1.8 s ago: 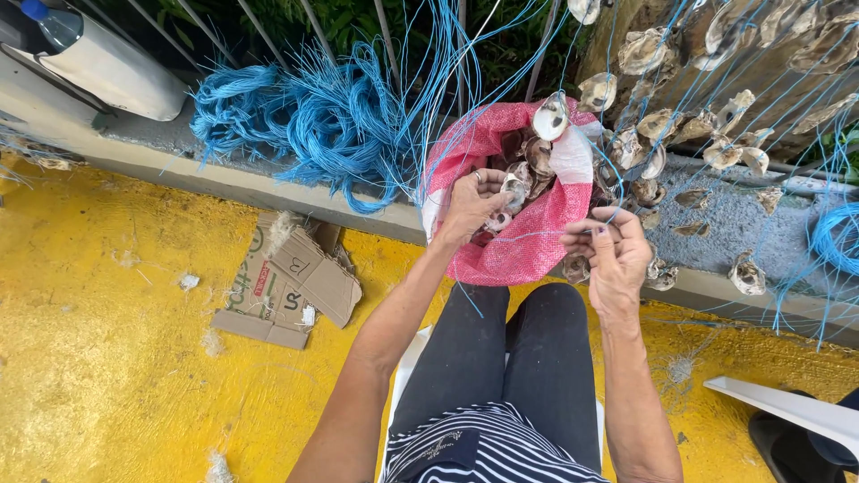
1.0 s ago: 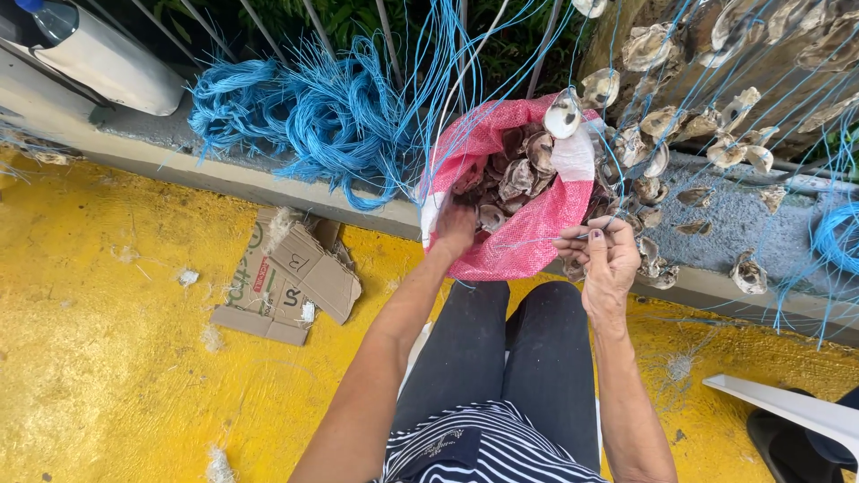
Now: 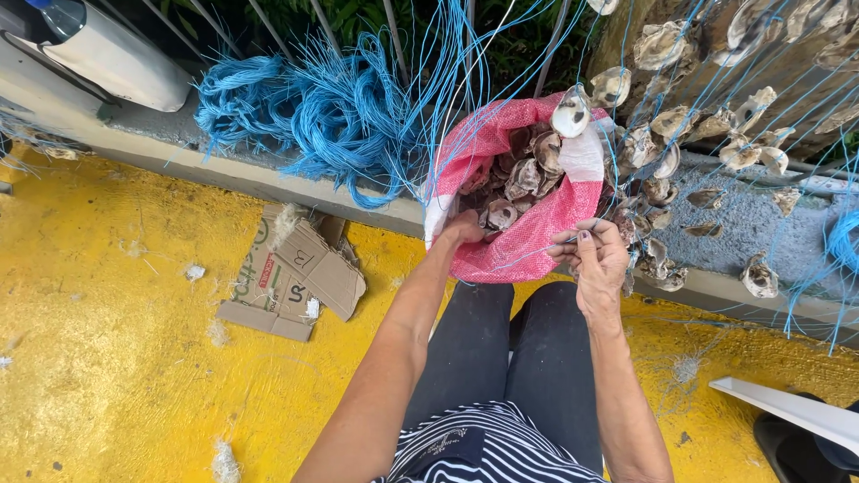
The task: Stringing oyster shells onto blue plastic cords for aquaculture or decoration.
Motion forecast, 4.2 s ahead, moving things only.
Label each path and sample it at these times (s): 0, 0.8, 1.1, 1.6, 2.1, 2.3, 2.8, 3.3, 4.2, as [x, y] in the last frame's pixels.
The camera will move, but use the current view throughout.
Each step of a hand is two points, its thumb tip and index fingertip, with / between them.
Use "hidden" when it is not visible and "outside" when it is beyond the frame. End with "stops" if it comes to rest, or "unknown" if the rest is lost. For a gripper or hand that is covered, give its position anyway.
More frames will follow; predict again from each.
left hand: [480, 234]/[475, 223] [503, 195]/[510, 178] [512, 186]/[524, 178] [496, 167]/[523, 165] [489, 180]/[485, 172] [476, 201]/[462, 185] [477, 213]/[478, 204] [491, 186]/[499, 174] [489, 224]/[478, 211]
right hand: [583, 230]/[579, 225] [595, 217]/[595, 211] [578, 220]/[575, 210] [615, 218]/[613, 209] [609, 215]/[605, 210] [601, 219]/[598, 214] [588, 223]/[584, 220] [592, 226]/[588, 221] [586, 227]/[580, 223]

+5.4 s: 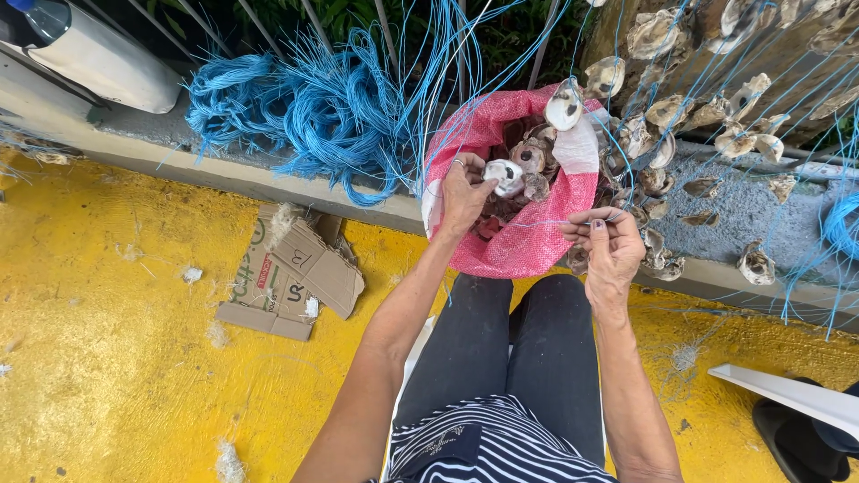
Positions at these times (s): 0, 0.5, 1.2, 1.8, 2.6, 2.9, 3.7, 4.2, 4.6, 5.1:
left hand: [498, 181]/[484, 163] [490, 176]/[493, 153] [480, 238]/[476, 229] [481, 232]/[477, 222] [496, 181]/[502, 167] [507, 187]/[510, 169] [506, 190]/[509, 177] [503, 193]/[505, 175] [510, 196]/[507, 176] [507, 188]/[506, 171]
right hand: [597, 218]/[593, 214] [600, 218]/[594, 216] [586, 225]/[581, 221] [591, 223]/[585, 220] [604, 212]/[600, 209] [600, 212]/[595, 209] [622, 207]/[620, 202] [602, 214]/[596, 208] [601, 216]/[595, 209] [576, 227]/[569, 222]

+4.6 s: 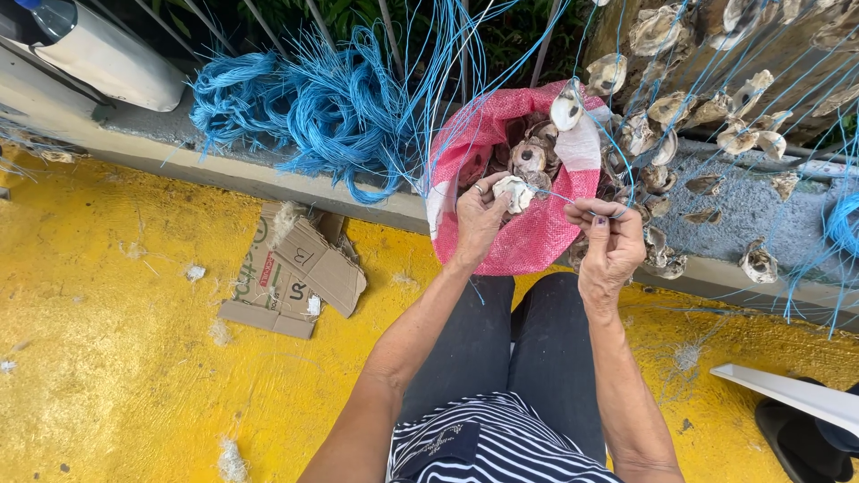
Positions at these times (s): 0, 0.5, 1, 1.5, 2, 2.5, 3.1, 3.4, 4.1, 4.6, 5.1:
blue cord strung with oyster shells: [599, 125] [584, 128] [592, 131] [547, 119] [539, 134] [540, 138] [545, 133] [545, 138] [573, 138] [583, 141] [585, 150]
rough cream oyster shell: [513, 193] [509, 190] [539, 233] [512, 226] [508, 239] [511, 237] [509, 250] [507, 248] [529, 260] [536, 230] [567, 228]
left hand: [511, 193]/[508, 174] [508, 186]/[506, 168] [545, 225]/[547, 218] [519, 217]/[531, 210] [520, 226]/[526, 226] [518, 223]/[525, 220] [516, 234]/[519, 229] [512, 237]/[517, 216] [534, 245]/[539, 237] [543, 227]/[541, 210] [561, 225]/[577, 203]
right hand: [601, 213]/[596, 206] [577, 224]/[570, 219] [565, 226]/[564, 213] [535, 241]/[529, 231] [545, 232]/[540, 222] [531, 256]/[520, 245] [542, 224]/[545, 199] [535, 222]/[520, 205] [543, 246]/[547, 229] [572, 248]/[571, 246] [573, 271]/[565, 263]

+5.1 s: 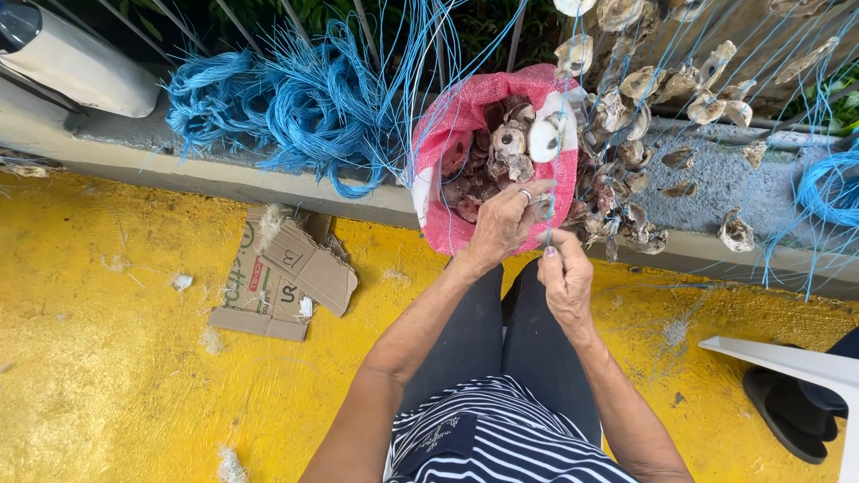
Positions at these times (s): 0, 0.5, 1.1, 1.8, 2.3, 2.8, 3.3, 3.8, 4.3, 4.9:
blue cord strung with oyster shells: [554, 129] [553, 119] [564, 107] [560, 110] [553, 112] [524, 102] [542, 96] [545, 102] [540, 98] [538, 102]
rough cream oyster shell: [541, 207] [551, 221] [553, 222] [554, 223] [540, 234] [519, 187] [536, 162] stops
large white oyster shell: hidden hidden hidden hidden hidden hidden [471, 185] [476, 180] [474, 211] [473, 207]
left hand: [535, 204]/[549, 181] [541, 220]/[561, 203] [562, 213]/[562, 213] outside outside [483, 148]/[490, 150] [468, 179]/[467, 181] [469, 182]/[466, 164] [477, 196]/[476, 187] [473, 189]/[475, 179]
right hand: [549, 249]/[541, 241] [544, 263]/[535, 256] [548, 276]/[539, 273] [551, 275]/[540, 272] [544, 290]/[534, 289] [510, 248]/[501, 245] [523, 213]/[514, 206] [536, 200]/[528, 198] [521, 199]/[512, 197] [529, 199]/[520, 197]

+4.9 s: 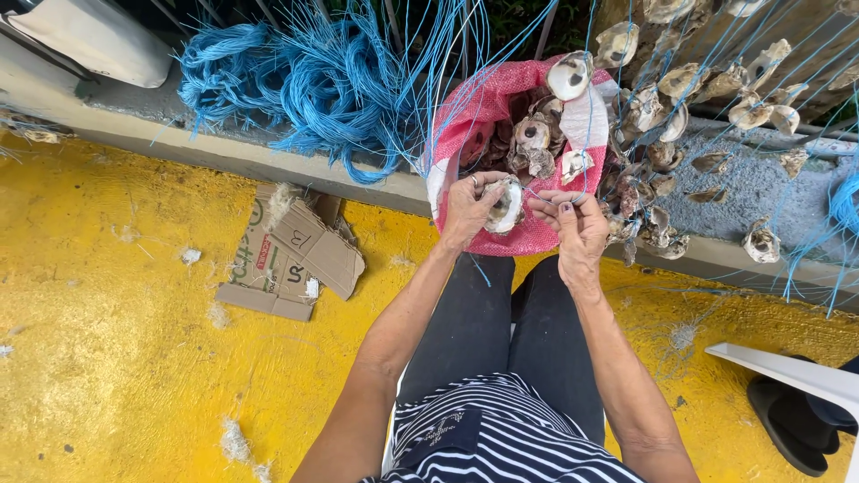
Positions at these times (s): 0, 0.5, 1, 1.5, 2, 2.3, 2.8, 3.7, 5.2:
blue cord strung with oyster shells: [584, 99] [587, 99] [585, 99] [581, 97] [558, 97] [553, 98] [545, 97] [549, 100] [557, 92]
rough cream oyster shell: [576, 165] [580, 165] [582, 166] [562, 166] [531, 163] [523, 160] [518, 164] [533, 168] [541, 158]
large white oyster shell: [502, 205] [507, 207] [511, 225] [510, 226] [497, 238] [487, 243] [501, 241] [499, 225] [504, 184]
left hand: [503, 186]/[506, 176] [509, 190]/[512, 181] [526, 210]/[527, 194] [523, 208]/[515, 202] [509, 217]/[508, 207] [497, 216]/[498, 211] [510, 222]/[514, 213] [520, 227]/[512, 214] [518, 210]/[517, 198]
right hand: [565, 202]/[556, 199] [567, 204]/[559, 202] [558, 206]/[548, 202] [526, 222]/[521, 213] [528, 207]/[530, 200] [520, 206]/[515, 197] [523, 201]/[530, 186] [534, 221]/[534, 214] [532, 203]/[526, 201]

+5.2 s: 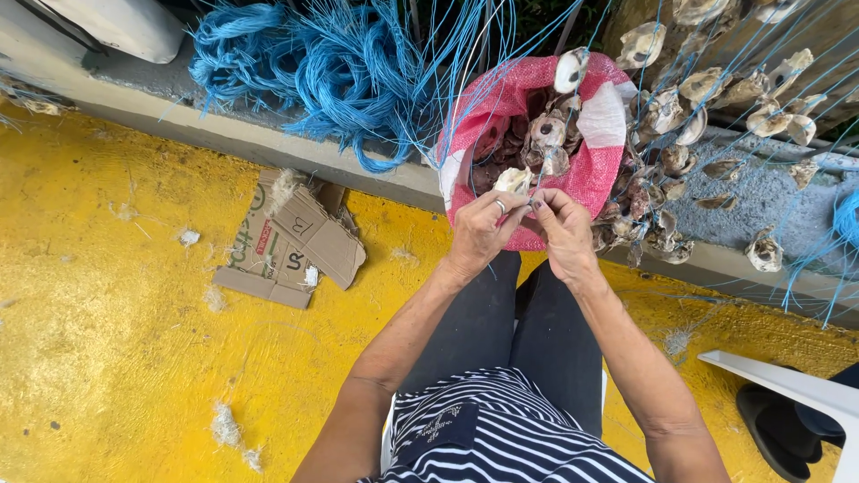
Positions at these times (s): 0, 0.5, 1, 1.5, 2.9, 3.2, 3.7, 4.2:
rough cream oyster shell: [550, 160] [557, 164] [558, 166] [560, 166] [561, 168] [560, 165] [568, 168] [571, 165]
large white oyster shell: [513, 184] [514, 207] hidden hidden [540, 237] [548, 212] [548, 207] [550, 202]
left hand: [526, 211]/[525, 198] [525, 206]/[522, 203] [517, 213]/[515, 207] [537, 232]/[533, 220] [547, 221]/[559, 202] [556, 212]/[557, 197] [559, 196]/[563, 183] [555, 192]/[554, 181]
right hand: [539, 204]/[533, 203] [547, 208]/[544, 201] [552, 208]/[550, 201] [547, 201]/[550, 200] [561, 208]/[558, 201] [563, 206]/[561, 197] [568, 197]/[566, 194] [571, 189]/[573, 185]

